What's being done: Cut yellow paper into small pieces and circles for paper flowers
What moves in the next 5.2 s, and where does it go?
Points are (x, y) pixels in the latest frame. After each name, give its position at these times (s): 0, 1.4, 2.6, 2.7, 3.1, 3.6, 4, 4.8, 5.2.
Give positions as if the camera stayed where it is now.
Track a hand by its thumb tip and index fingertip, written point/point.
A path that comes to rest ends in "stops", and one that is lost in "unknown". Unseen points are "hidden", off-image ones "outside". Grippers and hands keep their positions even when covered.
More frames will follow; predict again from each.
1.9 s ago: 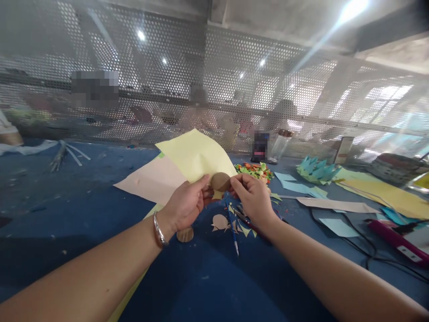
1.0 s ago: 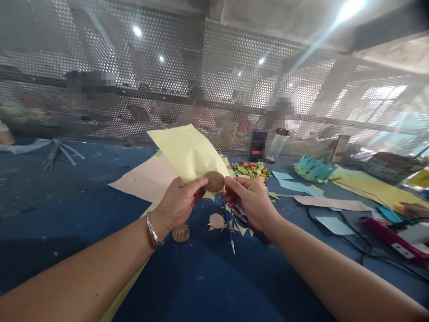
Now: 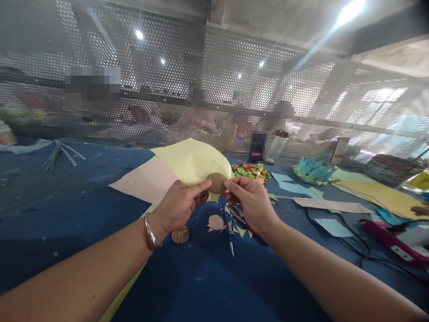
yellow paper sheet: (194, 162) (211, 176) (200, 164) (201, 164) (214, 167) (214, 167) (216, 165) stops
small dark scissors: (239, 218) (238, 208) (238, 193) (238, 192) (240, 191) (239, 191) (239, 190) (235, 188) (233, 188)
left hand: (213, 180)/(215, 174) (218, 186)/(217, 179) (218, 181)/(214, 172) (221, 182)/(216, 173) (227, 188)/(224, 175) (228, 187)/(223, 172) (229, 186)/(224, 173) (224, 188)/(223, 172) (224, 188)/(221, 172)
right hand: (225, 182)/(227, 189) (244, 205)/(247, 209) (238, 184)/(232, 197) (236, 185)/(235, 199) (237, 182)/(242, 199) (237, 184)/(241, 199) (237, 183)/(241, 198) (235, 186)/(239, 201) (234, 186)/(238, 201)

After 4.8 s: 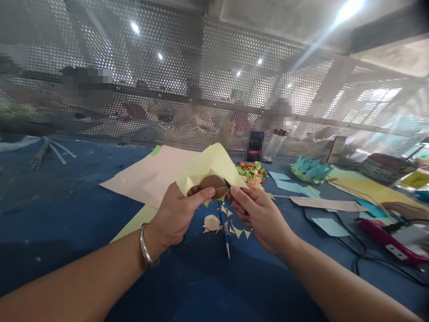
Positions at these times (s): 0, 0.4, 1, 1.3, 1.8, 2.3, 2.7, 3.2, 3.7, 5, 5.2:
yellow paper sheet: (211, 165) (212, 167) (208, 171) (208, 166) (203, 166) (211, 170) (215, 173) (218, 174) (217, 171) (223, 175) (222, 173)
brown cardboard circle template: (212, 187) (212, 187) (211, 187) (202, 181) (202, 180) (210, 185) (216, 190) (218, 193) stops
small dark scissors: (231, 189) (229, 189) (229, 189) (229, 187) (244, 183) (229, 191) stops
left hand: (220, 188)/(219, 171) (219, 189)/(217, 171) (218, 188)/(217, 174) (208, 183)/(207, 176) (206, 182)/(207, 175) (215, 188)/(217, 171) (222, 192)/(222, 185) (223, 198)/(225, 189) (222, 193)/(222, 186) (221, 194)/(217, 188) (221, 194)/(218, 187)
right hand: (231, 186)/(235, 201) (230, 187)/(234, 201) (230, 187)/(232, 201) (231, 187)/(231, 202) (244, 179)/(242, 196) (231, 189)/(233, 205) (232, 186)/(234, 202) (233, 187)/(238, 204) (233, 188)/(235, 204) (231, 191)/(234, 205) (232, 191)/(234, 206)

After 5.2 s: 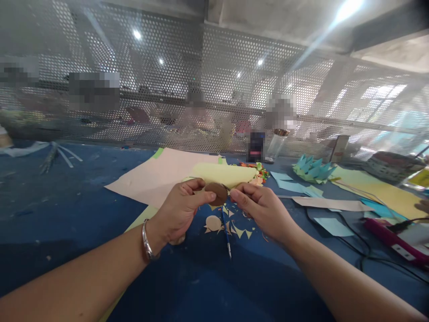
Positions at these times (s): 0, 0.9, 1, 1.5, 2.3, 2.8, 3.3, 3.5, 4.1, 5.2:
yellow paper sheet: (221, 174) (221, 172) (220, 171) (219, 172) (218, 176) (217, 177) (219, 181) (223, 176) (229, 166) (224, 171)
brown cardboard circle template: (215, 194) (215, 195) (216, 196) (217, 196) (218, 198) (215, 196) (218, 205) (218, 202) (211, 190) (218, 195)
small dark scissors: (229, 191) (230, 192) (230, 192) (231, 192) (232, 193) (234, 192) (240, 194) (241, 192) (231, 187) (232, 191)
left hand: (220, 194)/(217, 187) (220, 195)/(214, 168) (220, 196)/(213, 167) (221, 197)/(214, 174) (221, 202)/(218, 176) (217, 196)/(209, 178) (224, 208)/(219, 185) (223, 206)/(216, 189) (218, 188)/(214, 181) (224, 195)/(221, 187)
right hand: (231, 191)/(234, 205) (231, 193)/(236, 206) (231, 193)/(237, 206) (232, 193)/(237, 206) (232, 196)/(238, 208) (233, 193)/(238, 206) (225, 205)/(233, 205) (226, 202)/(234, 205) (234, 190)/(231, 204) (234, 190)/(235, 210)

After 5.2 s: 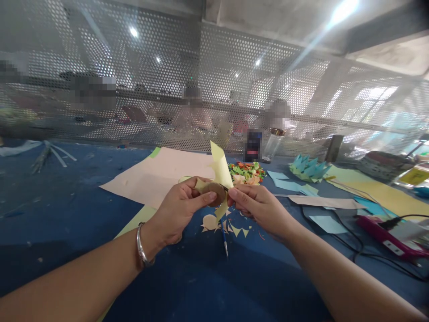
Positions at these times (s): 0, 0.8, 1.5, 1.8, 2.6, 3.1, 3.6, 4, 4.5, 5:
yellow paper sheet: (221, 170) (220, 172) (212, 174) (218, 175) (225, 183) (223, 190) (216, 198) (217, 201) (215, 205) (214, 206)
left hand: (220, 194)/(217, 186) (222, 196)/(218, 188) (222, 197)/(221, 189) (220, 196)/(217, 176) (220, 197)/(210, 180) (220, 197)/(216, 188) (223, 199)/(218, 190) (221, 199)/(209, 186) stops

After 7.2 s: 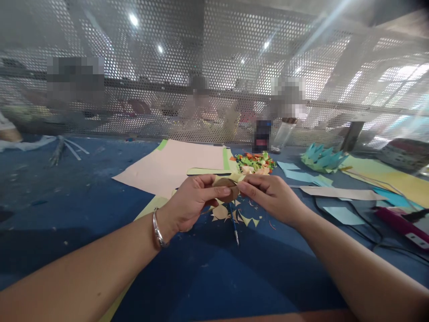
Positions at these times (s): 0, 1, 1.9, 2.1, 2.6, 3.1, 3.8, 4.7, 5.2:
yellow paper sheet: (228, 185) (229, 187) (234, 209) stops
small dark scissors: (238, 184) (237, 186) (246, 180) (239, 176) (239, 181) stops
left hand: (234, 192)/(230, 190) (237, 195)/(234, 193) (236, 183)/(234, 183) (233, 181)/(232, 182) (235, 183)/(232, 186) (235, 184)/(232, 185) (235, 185)/(233, 186) (233, 187)/(235, 186) (235, 189)/(236, 188)
right hand: (238, 184)/(253, 199) (239, 185)/(253, 201) (237, 186)/(243, 193) (246, 174)/(239, 189) (242, 177)/(245, 196) (242, 178)/(246, 197) (241, 178)/(249, 197) stops

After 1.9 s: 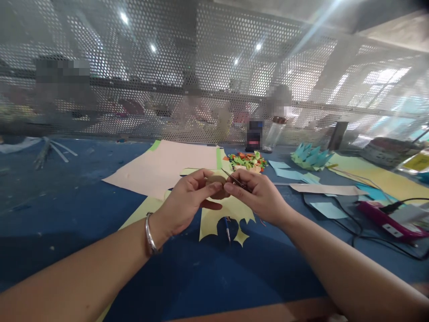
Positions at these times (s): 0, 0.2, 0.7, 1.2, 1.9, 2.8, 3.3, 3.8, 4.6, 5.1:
left hand: (224, 183)/(223, 183) (222, 181)/(221, 182) (223, 183)/(222, 185) (224, 184)/(222, 185) (223, 185)/(222, 185) (222, 187)/(224, 186) (223, 189)/(225, 188) (224, 191)/(226, 190) stops
right hand: (225, 185)/(232, 192) (234, 174)/(229, 189) (230, 177)/(234, 195) (230, 178)/(235, 196) (230, 178)/(238, 196) (229, 180)/(238, 197) (230, 181)/(239, 198) (229, 182)/(239, 197) stops

